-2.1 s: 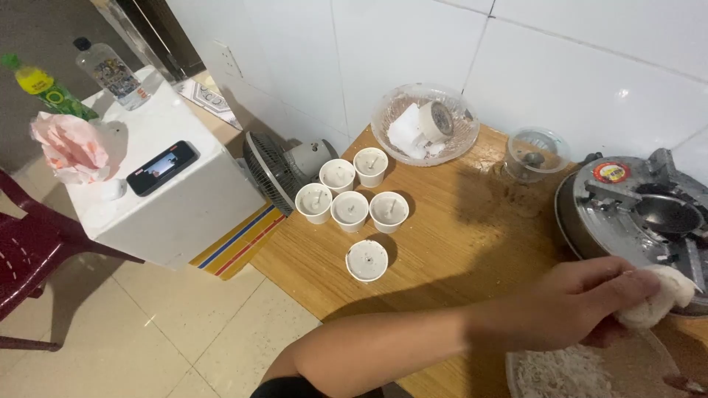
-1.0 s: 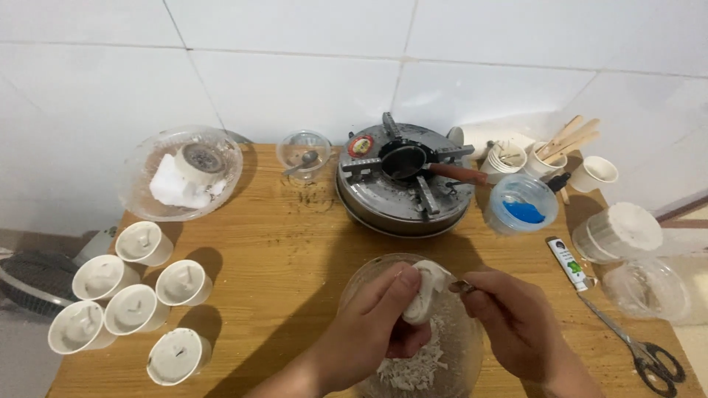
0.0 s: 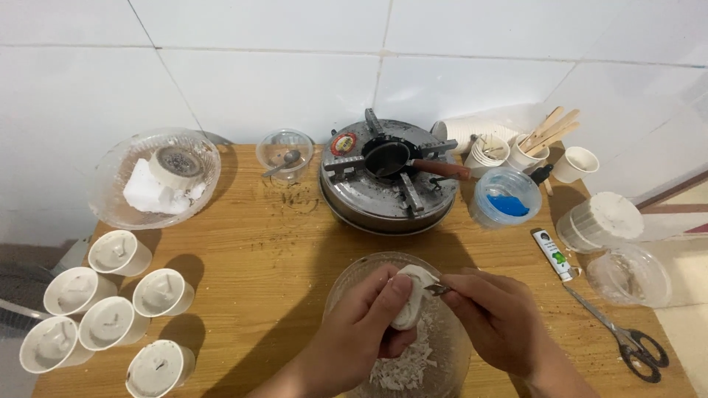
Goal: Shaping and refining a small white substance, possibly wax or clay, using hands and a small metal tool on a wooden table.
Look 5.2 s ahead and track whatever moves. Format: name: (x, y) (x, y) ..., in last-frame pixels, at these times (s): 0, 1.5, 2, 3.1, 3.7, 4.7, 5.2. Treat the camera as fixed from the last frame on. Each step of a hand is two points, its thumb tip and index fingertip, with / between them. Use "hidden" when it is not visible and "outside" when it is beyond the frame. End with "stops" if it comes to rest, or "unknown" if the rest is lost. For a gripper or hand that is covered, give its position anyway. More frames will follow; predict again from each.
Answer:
small white wax-like block: (412, 295) (414, 297) (420, 293) hidden (460, 298) (416, 272) (407, 288)
small metal carving tool: (439, 289) (441, 287) (484, 271) (538, 302) (522, 264) (490, 269) (460, 322)
left hand: (407, 278)/(400, 307) (406, 278)/(405, 307) (422, 305)/(399, 299) (432, 288)/(423, 297) (461, 303)/(467, 268) (405, 265)/(417, 272) (391, 250)/(413, 309)
right hand: (448, 294)/(439, 282) (447, 295)/(439, 280) (484, 269)/(464, 284) (555, 325)/(537, 341) (502, 281)/(485, 276) (493, 263)/(444, 260) (469, 329)/(442, 264)

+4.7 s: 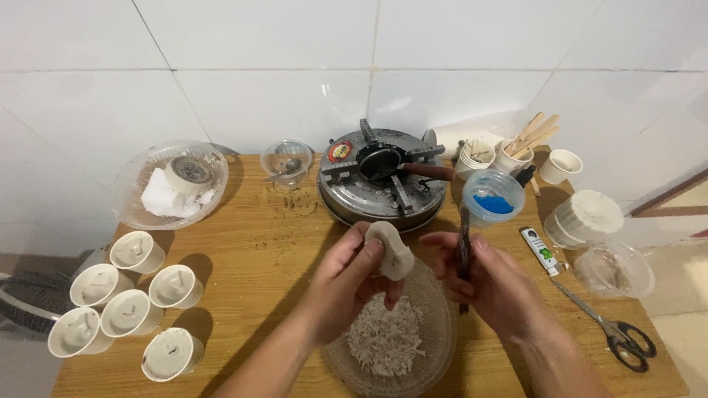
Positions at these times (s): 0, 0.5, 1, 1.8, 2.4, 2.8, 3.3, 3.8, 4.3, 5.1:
small white wax-like block: (391, 250) (383, 264) (400, 278) (402, 283) (402, 283) (405, 285) (405, 284) (404, 285) (408, 287) (410, 288)
small metal carving tool: (465, 249) (429, 291) (424, 302) (427, 301) (436, 303) (441, 305) (433, 307) (437, 306) (446, 303) (445, 305)
left hand: (380, 243)/(392, 250) (369, 232)/(388, 282) (378, 245)/(408, 278) (379, 259)/(406, 280) (378, 257)/(407, 279) (384, 259)/(404, 285) (382, 260)/(406, 282) (383, 266)/(401, 286) (393, 277)/(412, 283) (392, 278)/(412, 284)
right hand: (466, 242)/(425, 244) (434, 295)/(415, 243) (414, 312)/(410, 246) (415, 311)/(410, 250) (416, 312)/(407, 249) (416, 315)/(408, 251) (414, 318)/(408, 251) (418, 319)/(406, 255) (424, 317)/(411, 260) (426, 319)/(412, 261)

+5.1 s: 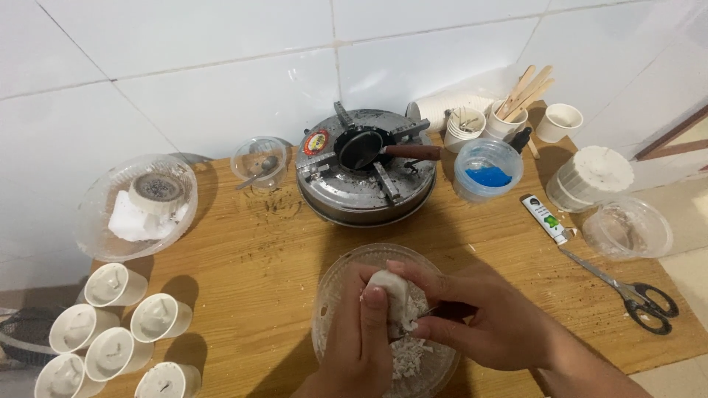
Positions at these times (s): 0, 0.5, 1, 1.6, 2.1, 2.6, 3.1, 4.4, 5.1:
small white wax-like block: (394, 297) (395, 301) (405, 307) (400, 307) (400, 309) (400, 309) (403, 311) (396, 301) (393, 301)
small metal carving tool: (434, 312) (428, 317) (437, 311) (437, 316) (431, 316) (433, 317) (431, 316) (418, 329) (429, 317)
left hand: (372, 290)/(397, 290) (367, 278)/(397, 297) (376, 285)/(410, 295) (374, 282)/(411, 292) (376, 281)/(414, 282) (375, 286)/(413, 281) (381, 288)/(414, 285) (371, 275)/(408, 289) (366, 279)/(406, 276)
right hand: (415, 328)/(393, 267) (412, 335)/(390, 263) (419, 329)/(393, 271) (412, 338)/(386, 269) (416, 337)/(384, 270) (412, 342)/(380, 267) (415, 337)/(380, 272) (411, 333)/(387, 254) (410, 330)/(382, 262)

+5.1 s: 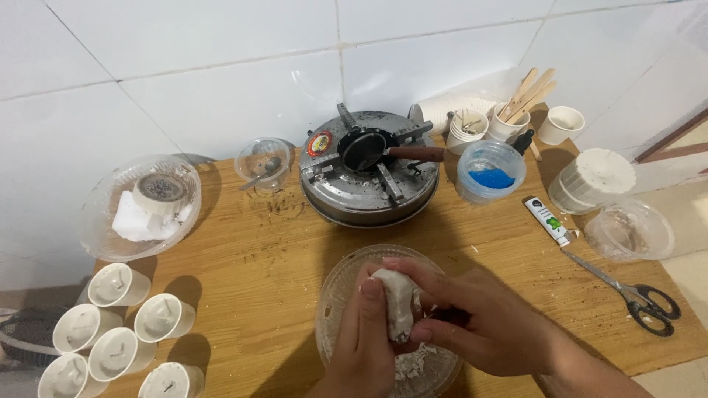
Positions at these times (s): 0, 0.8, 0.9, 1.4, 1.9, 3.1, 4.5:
small white wax-like block: (397, 302) (398, 302) (404, 304) (357, 273) (339, 236) (344, 254) (394, 267)
small metal carving tool: (434, 317) (440, 316) (443, 310) (459, 296) (440, 294) hidden (464, 225)
left hand: (370, 280)/(409, 277) (369, 279)/(410, 284) (376, 282)/(418, 285) (339, 241)/(378, 278) (313, 213)/(362, 210) (323, 234)/(359, 224) (390, 280)/(386, 265)
right hand: (414, 330)/(387, 263) (418, 329)/(389, 265) (417, 326)/(383, 272) (427, 307)/(401, 243) (414, 306)/(465, 298) (440, 277)/(449, 285) (434, 240)/(421, 253)

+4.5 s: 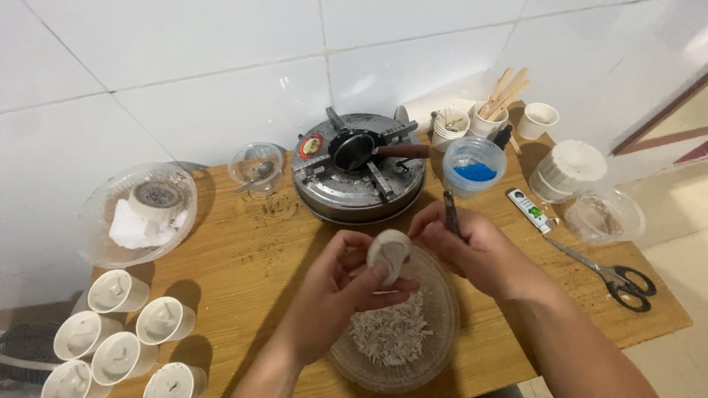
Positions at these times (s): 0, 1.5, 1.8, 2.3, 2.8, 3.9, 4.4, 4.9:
small metal carving tool: (451, 214) (427, 264) (427, 264) (431, 266) (434, 269) (432, 258) stops
left hand: (385, 268)/(380, 255) (383, 262)/(400, 251) (383, 261)/(397, 243) (383, 264)/(401, 252) (389, 270)/(404, 246) (390, 267)/(406, 248) (392, 269)/(408, 253) (389, 265)/(406, 247)
right hand: (424, 229)/(413, 243) (423, 268)/(407, 219) (422, 270)/(410, 218) (426, 273)/(413, 220) (426, 278)/(408, 225) (421, 268)/(406, 227) stops

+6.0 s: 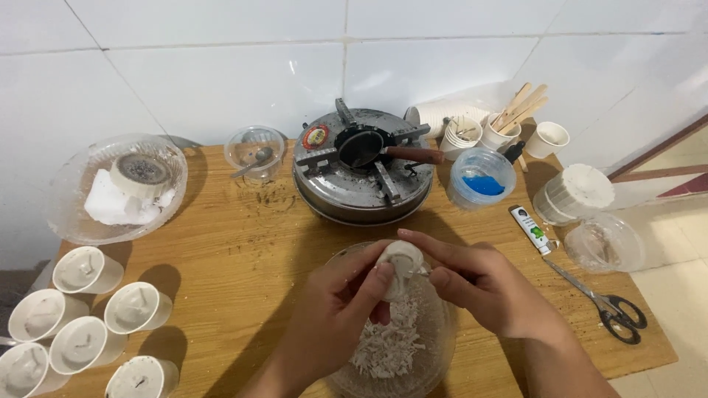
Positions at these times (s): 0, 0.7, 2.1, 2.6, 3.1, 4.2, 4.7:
small white wax-like block: (400, 268) (403, 270) (409, 279) (409, 282) (411, 283) (405, 277) (403, 277)
small metal carving tool: (428, 271) (428, 275) (427, 286) (429, 288) (427, 292) (423, 279) (420, 278)
left hand: (388, 266)/(410, 251) (391, 267)/(412, 274) (395, 277)/(419, 265) (394, 280)/(419, 254) (395, 280)/(421, 258) (392, 268)/(402, 298) (391, 268)/(401, 300)
right hand: (431, 271)/(403, 231) (431, 275)/(405, 232) (432, 285)/(401, 246) (434, 288)/(403, 248) (435, 291)/(400, 252) (426, 278)/(403, 224) (428, 278)/(398, 237)

